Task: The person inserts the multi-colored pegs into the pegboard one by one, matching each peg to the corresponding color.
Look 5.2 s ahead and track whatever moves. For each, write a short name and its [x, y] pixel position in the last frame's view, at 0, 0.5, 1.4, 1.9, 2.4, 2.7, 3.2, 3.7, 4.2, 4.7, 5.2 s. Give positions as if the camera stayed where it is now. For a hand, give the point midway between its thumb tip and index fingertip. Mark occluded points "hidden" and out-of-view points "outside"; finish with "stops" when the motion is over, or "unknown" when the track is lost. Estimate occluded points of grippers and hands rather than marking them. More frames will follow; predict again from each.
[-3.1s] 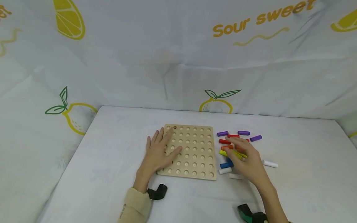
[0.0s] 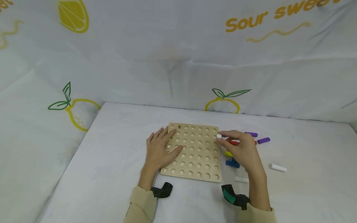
white peg: [219, 136] [208, 124] [200, 126] stops
right hand: [222, 139] [212, 124] [203, 125] [204, 125] [204, 125] [203, 126] [204, 126] [204, 126] [204, 126] [212, 126] [226, 145]

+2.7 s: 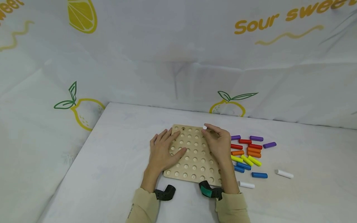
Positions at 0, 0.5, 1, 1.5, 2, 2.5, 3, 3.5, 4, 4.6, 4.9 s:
white peg: [247, 185] [247, 185] [247, 185] [247, 185] [247, 185] [247, 185] [246, 184] [245, 184] [244, 183] [243, 181] [242, 178]
right hand: [208, 128] [208, 128] [209, 129] [209, 129] [217, 129] [232, 149] [240, 179] [245, 186] [244, 186] [242, 185] [242, 183]

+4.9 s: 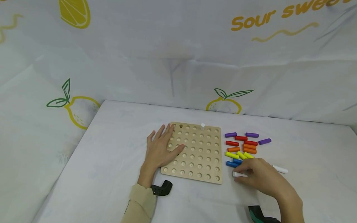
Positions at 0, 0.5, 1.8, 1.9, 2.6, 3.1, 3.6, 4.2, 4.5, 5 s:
white peg: [238, 175] [234, 164] [215, 124] [214, 124] [211, 125] stops
right hand: [238, 179] [234, 169] [218, 126] [217, 125] [214, 126] [214, 126] stops

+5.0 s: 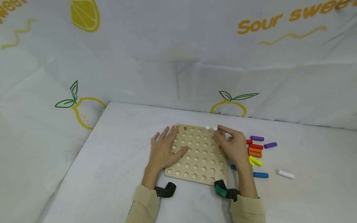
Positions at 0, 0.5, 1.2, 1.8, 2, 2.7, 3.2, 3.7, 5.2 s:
white peg: [286, 174] [286, 174] [286, 174] [286, 174] [286, 174] [286, 174] [285, 172] [284, 170] [265, 136]
right hand: [220, 130] [226, 135] [241, 152] [261, 163] [270, 166] [284, 173] [286, 174] [282, 170] [270, 136]

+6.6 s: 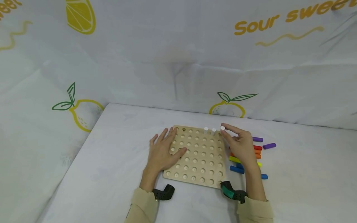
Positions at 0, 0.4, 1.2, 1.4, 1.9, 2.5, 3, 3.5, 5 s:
purple peg: [234, 139] [234, 139] [234, 139] [234, 139] [234, 139] [234, 139] [234, 139] [234, 140] [229, 130]
right hand: [226, 129] [224, 131] [225, 132] [226, 133] [228, 133] [233, 136] [235, 139] [234, 140] [232, 131]

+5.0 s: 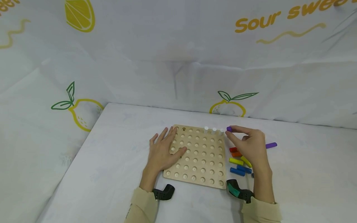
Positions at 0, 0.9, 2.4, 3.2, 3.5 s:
purple peg: [230, 129] [207, 133] [205, 135] stops
right hand: [232, 131] [210, 135] [208, 137] [210, 138] [216, 136]

